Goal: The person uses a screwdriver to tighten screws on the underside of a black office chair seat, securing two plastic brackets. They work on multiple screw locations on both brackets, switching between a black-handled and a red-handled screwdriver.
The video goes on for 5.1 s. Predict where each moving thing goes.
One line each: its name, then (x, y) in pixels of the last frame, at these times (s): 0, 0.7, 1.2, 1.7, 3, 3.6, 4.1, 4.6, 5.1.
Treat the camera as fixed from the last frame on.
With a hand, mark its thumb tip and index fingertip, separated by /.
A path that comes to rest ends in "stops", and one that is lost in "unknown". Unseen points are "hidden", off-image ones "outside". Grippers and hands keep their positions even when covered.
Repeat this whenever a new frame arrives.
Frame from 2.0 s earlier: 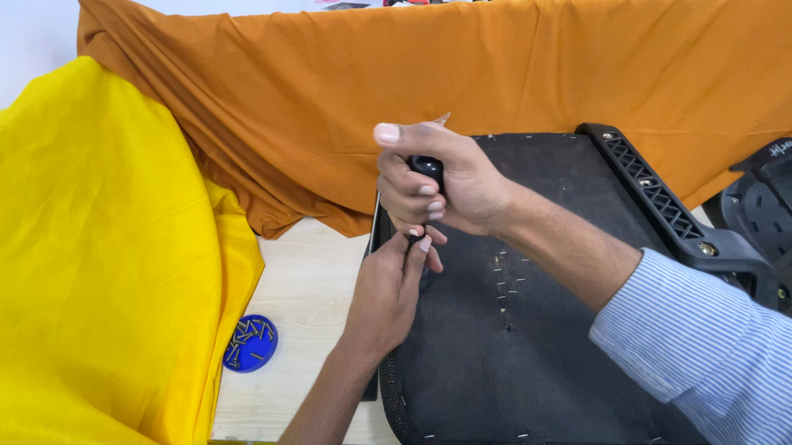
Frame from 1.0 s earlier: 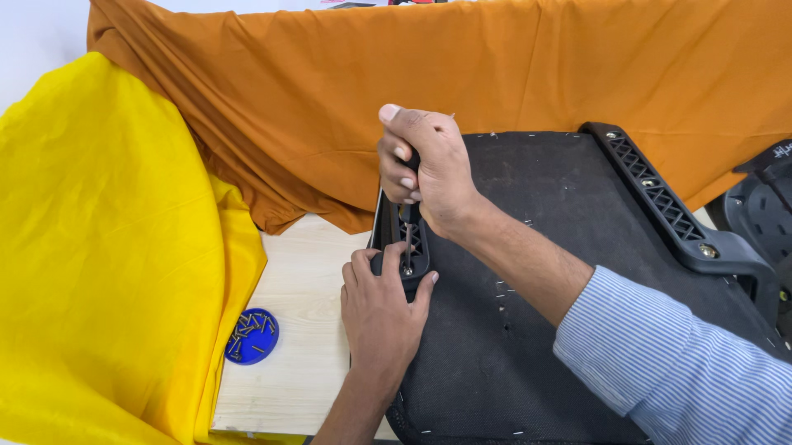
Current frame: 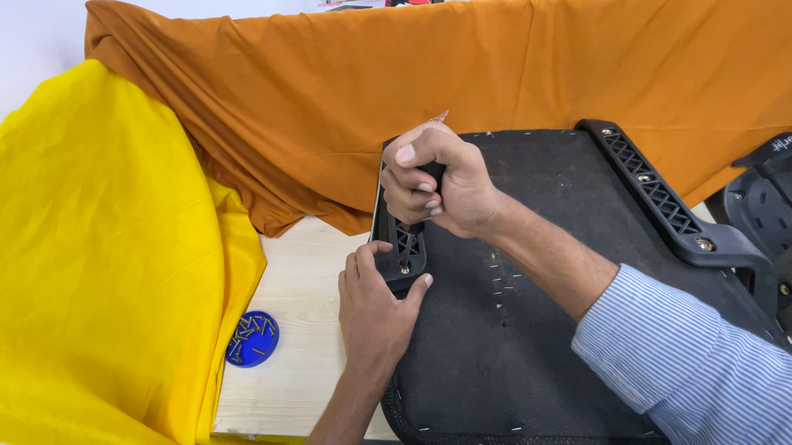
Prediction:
black-handled screwdriver: (421, 198) (408, 218) (412, 215) (409, 218) (529, 229) (547, 271) stops
black chair seat with armrest brackets: (547, 292) (547, 292) (547, 292) (547, 292) (547, 292) (547, 292) (562, 280) (549, 264) (554, 266)
left hand: (430, 281)/(383, 250) (421, 271)/(396, 267) (414, 267)/(398, 272) (415, 268)/(400, 277) (416, 271)/(399, 254) (521, 278)/(502, 234) (407, 216)/(371, 221) (390, 220)/(393, 252) (407, 219)/(386, 223)
right hand: (408, 150)/(441, 182) (403, 146)/(434, 179) (403, 129)/(436, 161) (392, 138)/(417, 178) (574, 214)/(556, 218) (601, 248)/(604, 238) (631, 187)/(626, 221) (640, 201)/(642, 229) (638, 214)/(637, 234)

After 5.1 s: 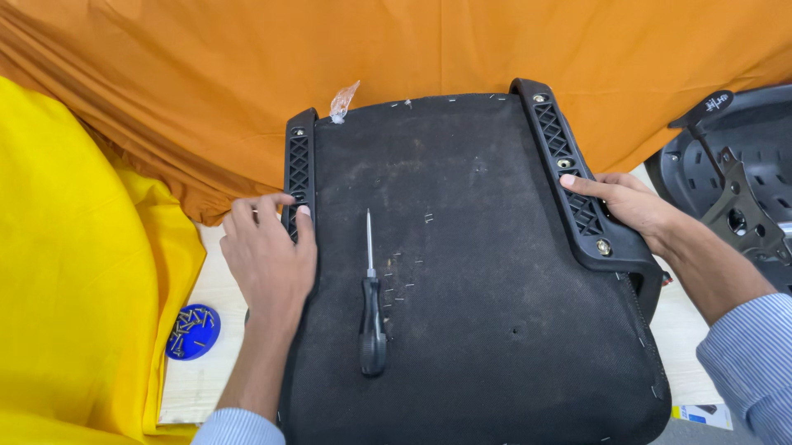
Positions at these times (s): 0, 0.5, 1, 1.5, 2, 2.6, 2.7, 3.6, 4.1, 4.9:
black-handled screwdriver: (371, 300) (436, 291) (515, 306) (559, 328) (543, 136) (602, 153) (613, 163) (674, 146) (676, 176) (655, 176)
black chair seat with armrest brackets: (448, 266) (451, 265) (462, 269) (460, 287) stops
left hand: (309, 210)/(291, 213) (457, 241)/(465, 234) (501, 292)/(545, 300) (551, 342)/(576, 330) (543, 147)/(564, 122) (626, 138)/(622, 114) (614, 117)/(634, 108) (737, 161)/(666, 136) (731, 163)/(691, 85) (650, 76)/(697, 108)
right hand: (569, 185)/(573, 203) (569, 180)/(571, 203) (574, 182)/(567, 203) (584, 188)/(575, 202) (582, 191)/(575, 204) (585, 190)/(573, 205) (584, 190)/(573, 206) (597, 190)/(575, 203) (583, 192)/(571, 208) (583, 192)/(570, 209)

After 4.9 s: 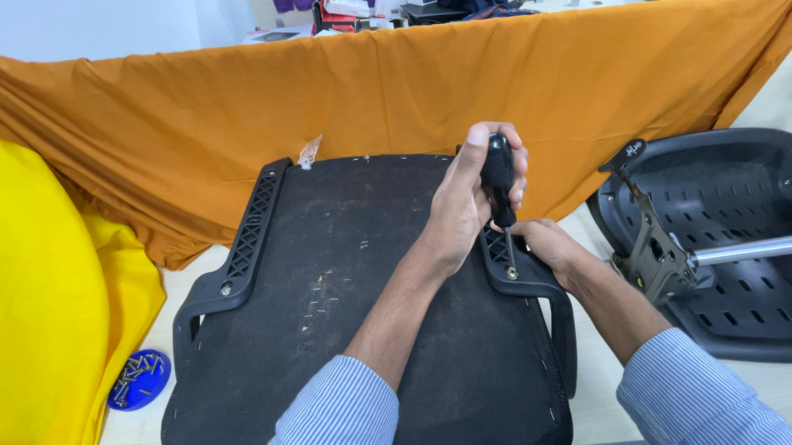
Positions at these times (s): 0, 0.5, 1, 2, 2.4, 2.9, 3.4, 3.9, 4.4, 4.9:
black-handled screwdriver: (501, 195) (515, 198) (515, 198) (506, 203) (489, 214) (529, 207) (532, 202) (535, 196) (516, 206) (512, 198)
left hand: (471, 121)/(524, 145) (511, 154)/(540, 131) (524, 134)/(550, 142) (496, 127)/(535, 141) (497, 131)/(485, 187) (550, 114)/(554, 139) (581, 127)/(585, 171) (550, 114)/(565, 154) (568, 159)/(536, 141) (479, 156)/(470, 133)
right hand: (499, 224)/(493, 240) (495, 223)/(495, 240) (496, 221)/(496, 238) (498, 220)/(497, 240) (502, 226)/(494, 239) (506, 224)/(498, 239) (503, 223)/(494, 225) (509, 226)/(500, 239) (495, 221)/(499, 228) (507, 147)/(484, 134)

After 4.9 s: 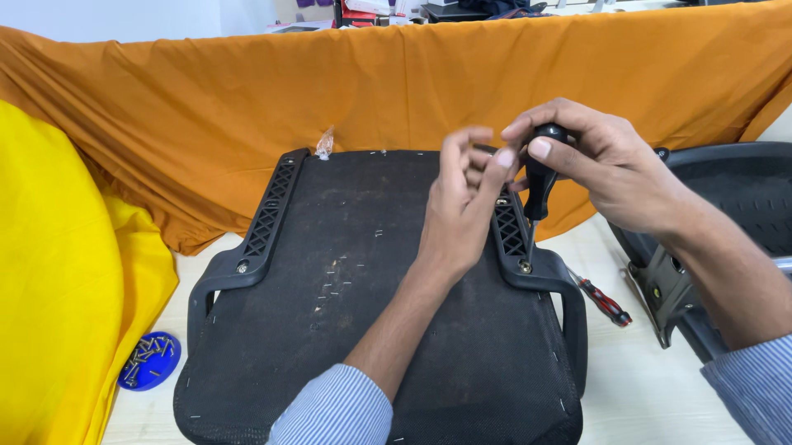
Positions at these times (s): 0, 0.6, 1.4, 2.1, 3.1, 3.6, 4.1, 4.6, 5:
black-handled screwdriver: (538, 192) (546, 199) (546, 197) (552, 199) (587, 324) (584, 336) hidden hidden hidden
left hand: (506, 152)/(497, 131) (542, 307)/(533, 254) (547, 305)/(530, 252) (551, 309)/(533, 252) (404, 254)/(397, 230) (221, 247)/(210, 246) (206, 259)/(214, 274) (379, 274)/(366, 236) (368, 260)/(333, 204)
right hand: (533, 145)/(510, 133) (551, 190)/(538, 165) (533, 195)/(538, 167) (544, 185)/(561, 155) (578, 301)/(585, 301) (569, 265)/(572, 267) (485, 268)/(508, 224) (428, 287)/(448, 228) (410, 298)/(434, 241)

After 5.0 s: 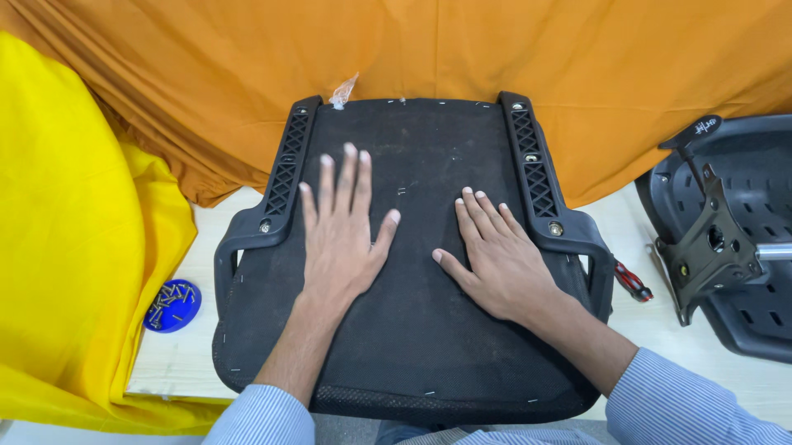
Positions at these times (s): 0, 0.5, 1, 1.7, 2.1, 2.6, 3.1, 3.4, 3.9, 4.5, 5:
small metal screw: hidden hidden hidden hidden hidden hidden (193, 276) (259, 191) (404, 177) (494, 158) (512, 157)
left hand: (396, 213)/(361, 154) (382, 213)/(351, 160) (388, 214)/(374, 187) (266, 226)/(265, 220) (165, 303)/(166, 293) (185, 305)/(180, 296) (190, 281)/(182, 286) (250, 204)/(251, 199) (400, 185)/(400, 167) (500, 156)/(494, 149) (514, 151)/(512, 143)
right hand: (436, 254)/(462, 198) (419, 257)/(442, 205) (423, 221)/(438, 170) (281, 230)/(286, 229) (211, 250)/(211, 240) (206, 252)/(217, 244) (214, 225)/(219, 221) (268, 191)/(267, 178) (412, 173)/(408, 170) (527, 176)/(519, 202) (539, 193)/(533, 200)

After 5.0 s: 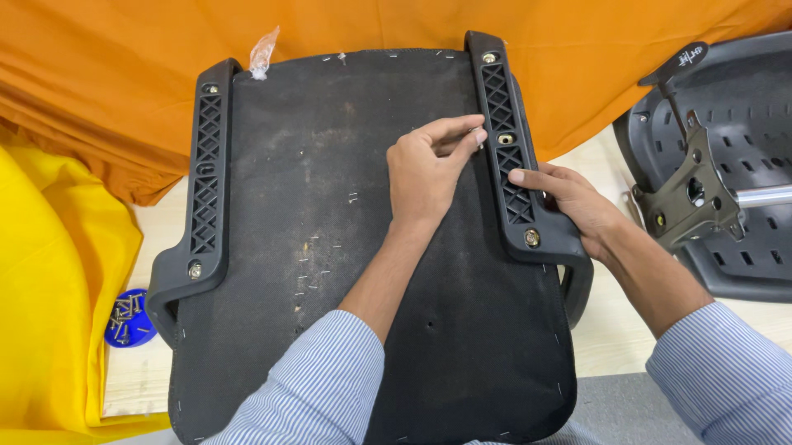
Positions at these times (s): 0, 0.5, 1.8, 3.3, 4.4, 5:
red-handled screwdriver: (613, 257) (613, 257) (613, 257) (606, 248) (694, 107) (667, 72)
small metal screw: (479, 141) (512, 139) (514, 137) hidden (520, 130) (518, 123)
left hand: (480, 134)/(478, 120) (515, 131)/(512, 116) (519, 139)/(523, 126) (520, 131)/(511, 116) (519, 135)/(511, 127) (512, 132)/(515, 118)
right hand: (514, 178)/(508, 181) (518, 178)/(506, 186) (557, 257)/(583, 249) (594, 254)/(609, 244) (707, 74)/(712, 62) (662, 31)/(668, 16)

